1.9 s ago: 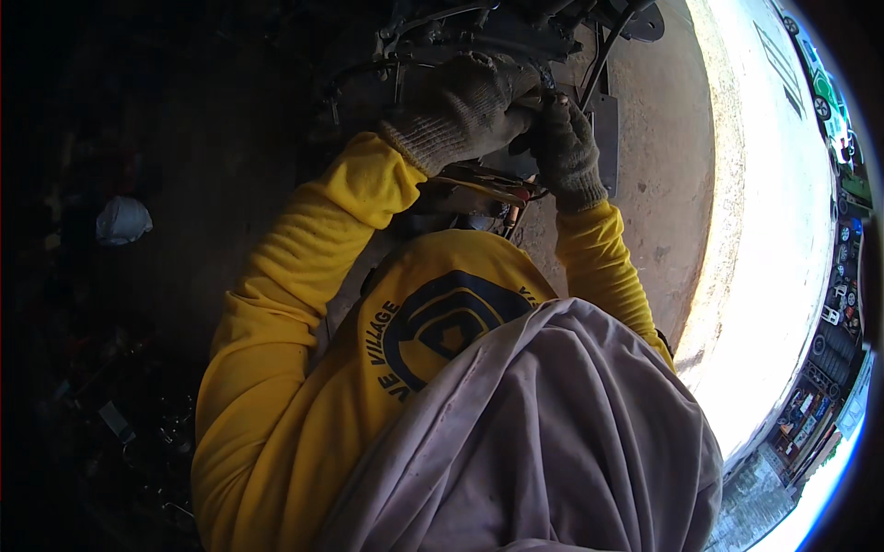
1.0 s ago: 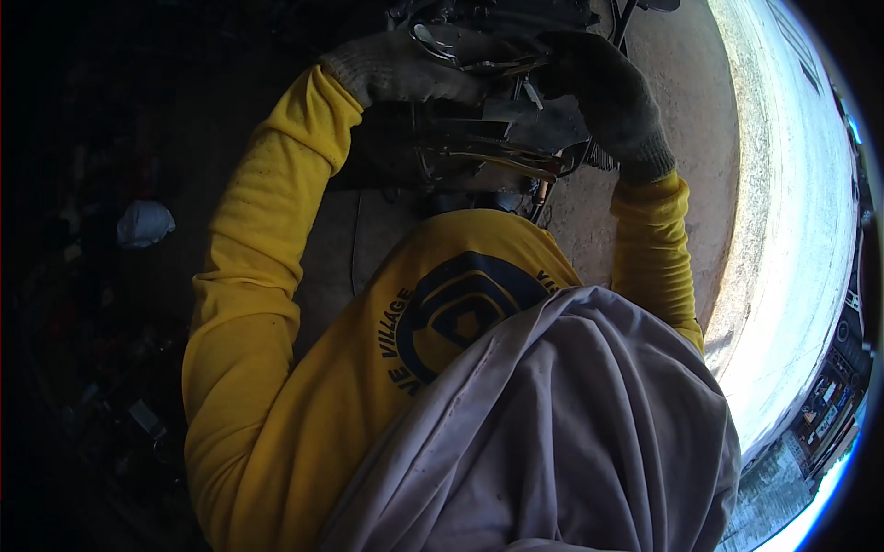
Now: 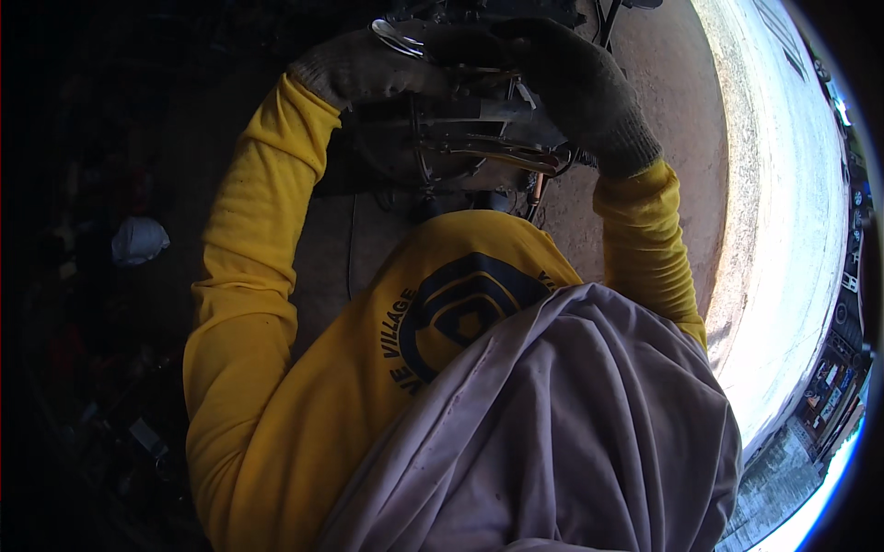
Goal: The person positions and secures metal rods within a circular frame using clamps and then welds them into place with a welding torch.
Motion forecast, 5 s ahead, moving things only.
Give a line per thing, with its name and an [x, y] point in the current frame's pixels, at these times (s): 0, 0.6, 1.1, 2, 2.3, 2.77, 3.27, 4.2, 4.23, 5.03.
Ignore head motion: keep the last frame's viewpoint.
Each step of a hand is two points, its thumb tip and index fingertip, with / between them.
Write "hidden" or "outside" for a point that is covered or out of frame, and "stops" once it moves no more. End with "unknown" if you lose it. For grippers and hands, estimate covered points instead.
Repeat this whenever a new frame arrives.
long metal locking pliers: [477, 66] [495, 71] [468, 35] [517, 43] [532, 52] [509, 41] [518, 37] [536, 48] stops
left hand: [460, 90]/[498, 54] [475, 91]/[517, 58] [460, 47]/[516, 50] [515, 79]/[543, 74] [519, 73]/[547, 77] [494, 89]/[532, 60] [513, 91]/[525, 76] [510, 96]/[523, 76] [511, 96]/[524, 75] [521, 34]/[540, 58]
right hand: [519, 53]/[506, 30] [528, 39]/[509, 25] [436, 54]/[474, 2] [491, 42]/[520, 9] [506, 44]/[527, 18] [479, 40]/[513, 2] [491, 35]/outside [505, 37]/[531, 13] [505, 38]/[531, 13] [507, 46]/[528, 25]

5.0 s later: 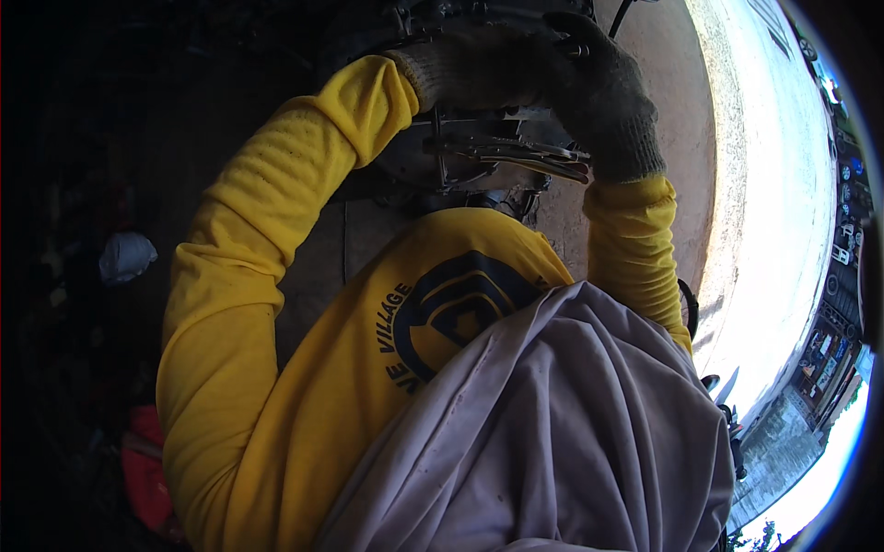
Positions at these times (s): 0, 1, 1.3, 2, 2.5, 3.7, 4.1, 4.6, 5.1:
long metal locking pliers: [559, 51] [562, 70] [553, 82] [528, 83] stops
metal-handled hammer: hidden hidden hidden hidden hidden hidden [516, 4] [629, 55] [570, 114]
left hand: [537, 31]/[551, 54] [560, 100]/[574, 92] [559, 107]/[550, 90] outside [406, 104]/[400, 95] [392, 104]/[381, 95] [399, 119]/[390, 96] [412, 130]/[418, 103] [410, 129]/[420, 110]
right hand: [532, 48]/[548, 23] [543, 56]/[563, 24] [562, 59]/[569, 54] [649, 94]/[641, 77] [589, 219]/[594, 215] [521, 14]/[520, 4] [541, 16]/[539, 2] [648, 100]/[627, 84] [543, 185]/[563, 145]

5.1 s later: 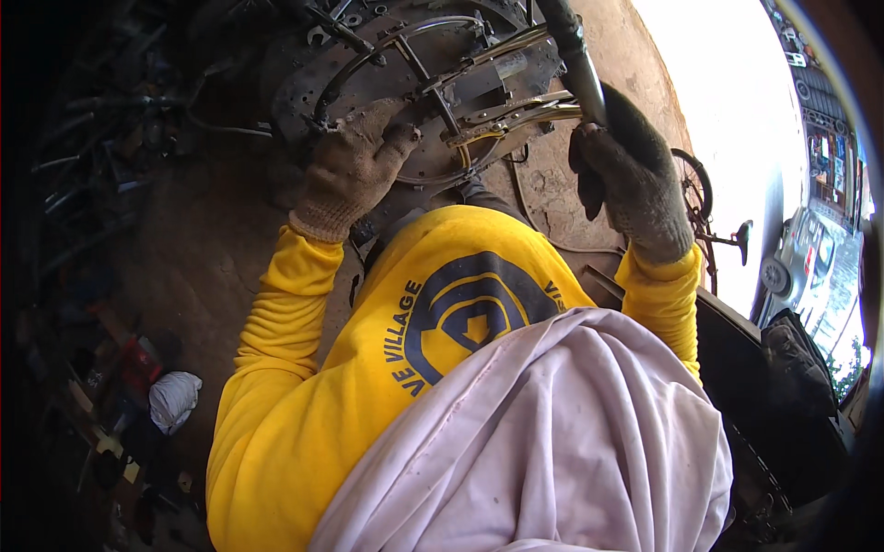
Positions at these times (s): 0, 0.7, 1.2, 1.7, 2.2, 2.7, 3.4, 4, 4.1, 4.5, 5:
metal-handled hammer: [573, 58] [490, 55] [501, 35] [486, 62] outside outside outside outside stops
left hand: [418, 132]/[416, 110] [441, 114]/[427, 94] [445, 117]/[428, 94] [446, 115]/[432, 86] [397, 103]/[376, 78] [340, 106]/[328, 70] [341, 113]/[327, 72] [342, 111]/[322, 76] [350, 108]/[323, 76] [373, 114]/[351, 85] [388, 120]/[378, 102]
right hand: [587, 131]/[574, 87] [542, 147]/[521, 109] [548, 107]/[534, 61] [533, 127]/[519, 77] [646, 33]/outside outside outside outside unknown

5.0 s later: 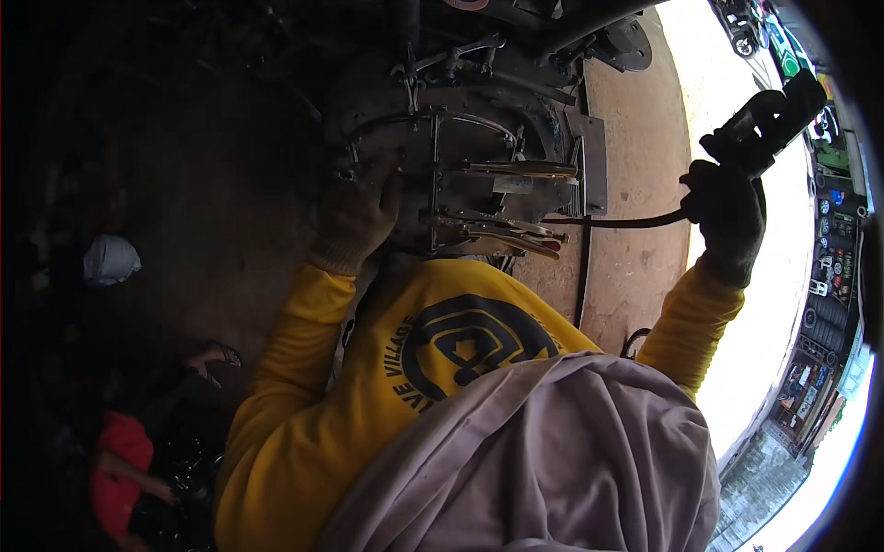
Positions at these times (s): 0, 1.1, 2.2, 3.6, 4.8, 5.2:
black welding electrode holder with rod: [764, 131] [630, 290] [613, 318] [631, 410] [630, 398] [617, 378]
left hand: [397, 174]/[399, 155] [399, 174]/[398, 168] [395, 171]/[396, 167] [424, 251]/[424, 224] [383, 208]/[391, 174] [349, 204]/[350, 193]
right hand: [722, 163]/[717, 136] [579, 344]/[588, 285] [569, 357]/[580, 302] [625, 378]/[621, 329] [621, 373]/[616, 324] [604, 367]/[602, 311]

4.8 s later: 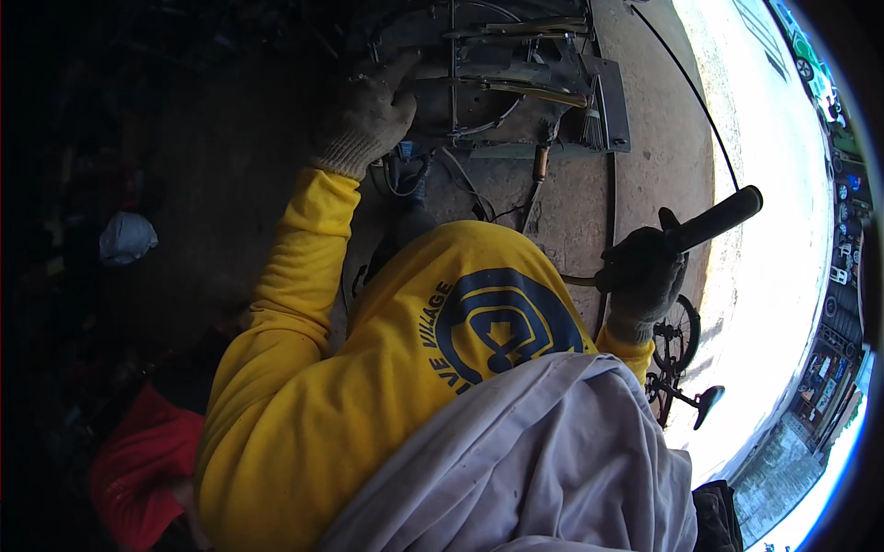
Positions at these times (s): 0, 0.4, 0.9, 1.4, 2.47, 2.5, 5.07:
black welding electrode holder with rod: [707, 225] [700, 182] [685, 182] [691, 211] [657, 265] [656, 263] [594, 172]
left hand: [403, 95]/[412, 62] [369, 88]/[369, 79] [399, 76]/[396, 67] [439, 126]/[431, 117] [432, 121]/[412, 116] [438, 116]/[417, 113] [404, 42]/[399, 17]
right hand: [679, 251]/[662, 210] [663, 222]/[646, 180] [638, 214]/[629, 178] [651, 245]/[637, 203] [660, 263]/[637, 245] [659, 262]/[637, 245] [550, 194]/[569, 179]

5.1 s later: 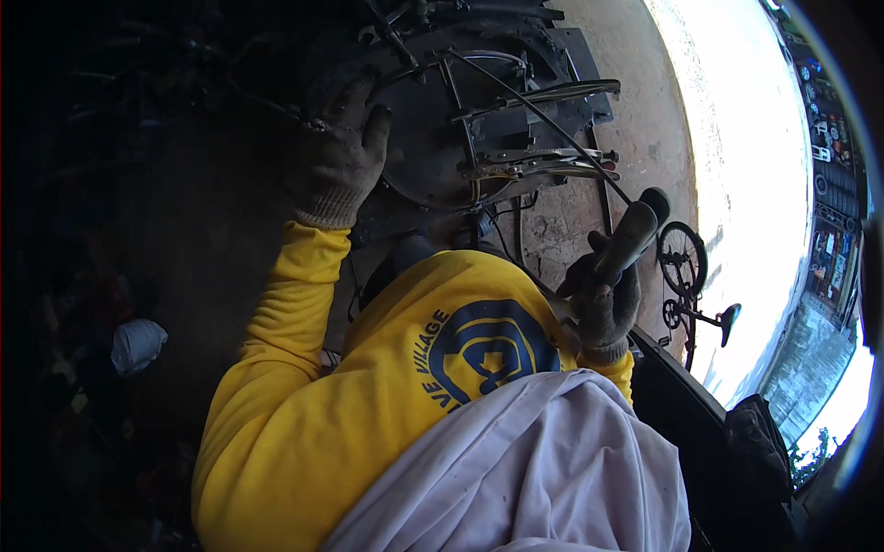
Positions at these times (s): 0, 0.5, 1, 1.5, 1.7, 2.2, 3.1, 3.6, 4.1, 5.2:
left hand: [386, 113]/[368, 82] [380, 112]/[379, 101] [386, 109]/[379, 79] [375, 117]/[373, 116] [380, 113]/[376, 105] [382, 107]/[375, 79] [372, 109]/[374, 96] [374, 114]/[369, 87] [372, 119]/[371, 105] [367, 117]/[363, 115]

